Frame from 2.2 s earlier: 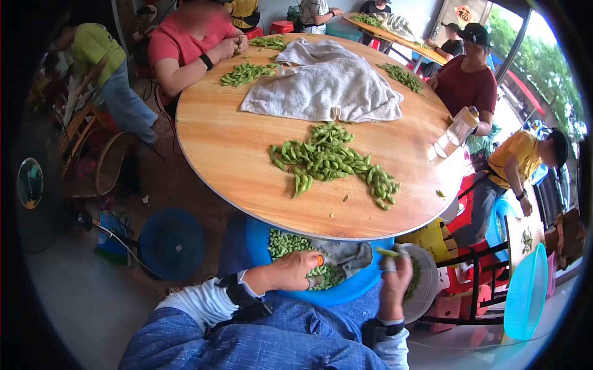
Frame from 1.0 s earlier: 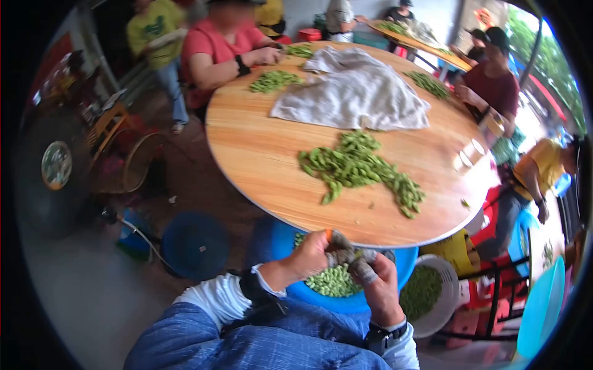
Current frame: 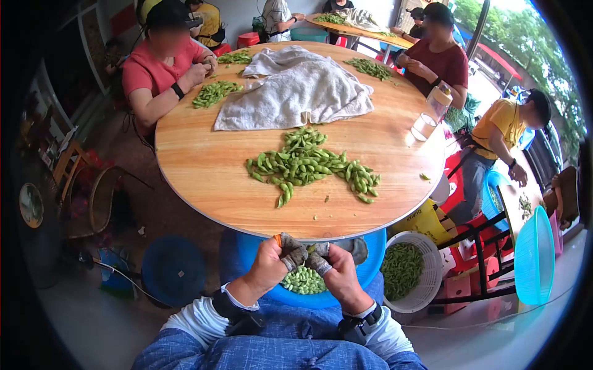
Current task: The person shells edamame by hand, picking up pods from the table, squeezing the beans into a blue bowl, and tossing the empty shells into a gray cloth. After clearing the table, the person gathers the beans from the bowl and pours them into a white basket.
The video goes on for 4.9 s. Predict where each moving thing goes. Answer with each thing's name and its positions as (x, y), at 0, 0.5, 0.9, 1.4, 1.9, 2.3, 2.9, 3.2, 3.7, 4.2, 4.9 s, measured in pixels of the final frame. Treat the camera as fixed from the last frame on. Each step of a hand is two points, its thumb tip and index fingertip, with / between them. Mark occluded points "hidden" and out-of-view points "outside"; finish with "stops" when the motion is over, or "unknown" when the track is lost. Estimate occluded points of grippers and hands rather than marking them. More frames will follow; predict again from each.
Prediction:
green edamame pod: (309, 250) (308, 259) (315, 260) (316, 262) hidden hidden hidden hidden hidden hidden hidden
green edamame pod: hidden hidden hidden hidden hidden (285, 190) (285, 190) (285, 190) (285, 190) (281, 193) (321, 255)
left hand: (305, 254)/(306, 247) (296, 274)/(296, 263) (312, 267)/(315, 264) (310, 265)/(320, 261) (303, 273)/(307, 268) (301, 278)/(305, 272) (297, 279)/(304, 275) (313, 281)/(319, 276) (303, 225)/(308, 217) (285, 197)/(284, 189) (321, 261)/(321, 250)
right hand: (311, 258)/(306, 251) (311, 265)/(305, 261) (321, 265)/(316, 261) (325, 269)/(327, 265) (368, 263)/(369, 262) (362, 264)/(364, 262) (359, 270)/(361, 268) (362, 267)/(366, 266) (359, 272)/(359, 265) (358, 275)/(360, 273) (329, 260)/(323, 248)

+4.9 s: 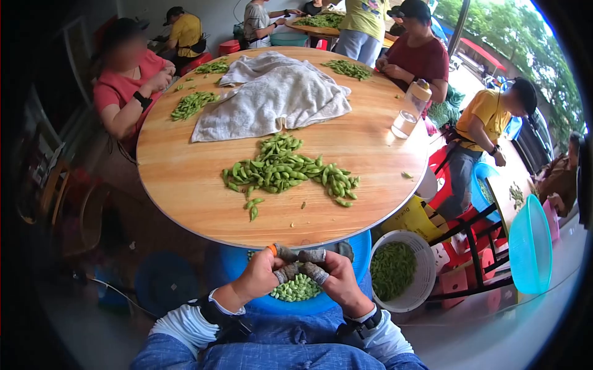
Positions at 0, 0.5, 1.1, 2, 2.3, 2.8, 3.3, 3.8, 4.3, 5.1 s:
left hand: (298, 269)/(298, 258) (292, 273)/(287, 260) (292, 278)/(292, 268) (295, 273)/(293, 266) (286, 273)/(287, 263) (301, 275)/(305, 269) (282, 280)/(292, 265) (293, 277)/(287, 272) (289, 276)/(282, 273) (296, 272)/(296, 280)
right hand: (305, 268)/(299, 256) (315, 265)/(308, 261) (314, 268)/(307, 270) (311, 282)/(310, 277) (310, 279)/(309, 274) (312, 267)/(307, 267) (310, 272)/(305, 269) (306, 270)/(303, 271) (308, 273)/(301, 272) (301, 276)/(297, 271)

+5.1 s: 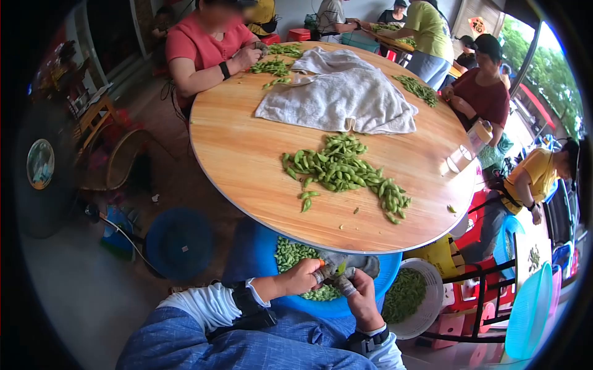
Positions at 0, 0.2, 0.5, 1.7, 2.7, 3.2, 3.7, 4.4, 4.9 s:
green edamame pod: hidden hidden hidden (309, 192) (342, 266) (344, 270) (342, 274) (343, 277) (344, 272)
left hand: (332, 274)/(329, 281) (329, 277)/(323, 278) (327, 274)/(324, 274) (311, 194)/(307, 186) (337, 274)/(344, 266) (332, 276)/(341, 266) (323, 278)/(331, 273) (337, 284)/(339, 280) (337, 277)/(342, 270)
right hand: (338, 280)/(334, 273) (334, 281)/(333, 277) (332, 277)/(331, 278) (399, 279)/(395, 275) (348, 273)/(347, 259) (357, 275)/(350, 268) (356, 274)/(348, 273) (354, 277)/(347, 271) (346, 278)/(343, 269)

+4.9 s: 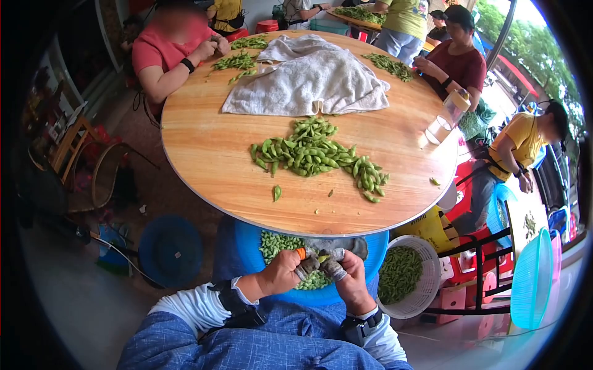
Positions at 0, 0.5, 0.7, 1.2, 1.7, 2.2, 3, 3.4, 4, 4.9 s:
green edamame pod: (323, 258) (325, 255) (324, 256) (314, 258) (312, 253) (393, 244) hidden hidden hidden hidden
green edamame pod: hidden hidden hidden hidden hidden hidden (282, 153) (326, 232) (319, 255) (328, 258)
left hand: (317, 265)/(322, 256) (322, 263)/(324, 256) (310, 267)/(313, 255) (310, 252)/(314, 260) (309, 260)/(317, 255) (304, 251)/(305, 240) (280, 156)/(283, 145) (322, 230)/(320, 223) (314, 270)/(312, 271) (308, 265)/(306, 261)
right hand: (326, 264)/(322, 256) (332, 256)/(327, 249) (327, 258)/(323, 255) (317, 266)/(317, 255) (317, 263)/(314, 257) (397, 250)/(394, 248) (381, 259)/(379, 254) (333, 249)/(328, 228) (330, 267)/(328, 259) (340, 259)/(333, 261)

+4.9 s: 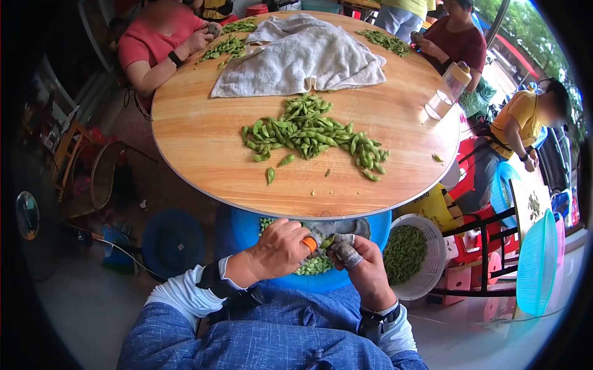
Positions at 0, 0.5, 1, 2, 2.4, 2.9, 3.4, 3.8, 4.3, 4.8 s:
green edamame pod: (327, 242) (326, 247) (325, 246) (315, 246) (307, 242) (398, 231) hidden hidden hidden hidden
green edamame pod: hidden hidden hidden hidden hidden hidden (320, 134) (289, 148) (321, 238) (324, 242)
left hand: (306, 251)/(304, 246) (305, 253)/(301, 252) (308, 252)/(301, 250) (315, 249)/(308, 255) (298, 244)/(304, 247) (306, 243)/(309, 230) (310, 135)/(311, 136) (294, 135)/(294, 130) (311, 244)/(316, 232) (313, 253)/(311, 240)
right hand: (340, 244)/(332, 246) (334, 246)/(329, 251) (333, 245)/(328, 249) (322, 254)/(314, 247) (317, 254)/(315, 248) (402, 231)/(398, 231) (389, 242)/(384, 240) (347, 238)/(343, 222) (331, 242)/(326, 228) (337, 243)/(329, 241)

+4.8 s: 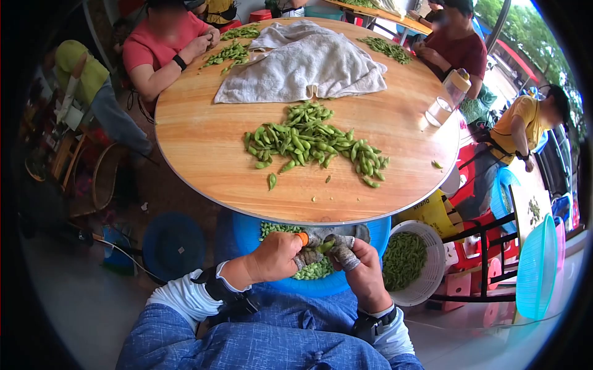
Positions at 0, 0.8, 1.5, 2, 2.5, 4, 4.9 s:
green edamame pod: (323, 247) (321, 248) (325, 237) (324, 228) (305, 227) (318, 219) hidden
left hand: (313, 257)/(311, 245) (304, 255)/(303, 242) (311, 243)/(316, 241) (319, 238)/(318, 226) (300, 211)/(308, 221) (314, 228)/(317, 222) (320, 146)/(321, 147)
right hand: (337, 248)/(329, 246) (335, 247)/(328, 245) (335, 244)/(325, 233) (326, 236)/(318, 226) (314, 238)/(310, 223) (324, 227)/(319, 221) (408, 242)/(408, 236)

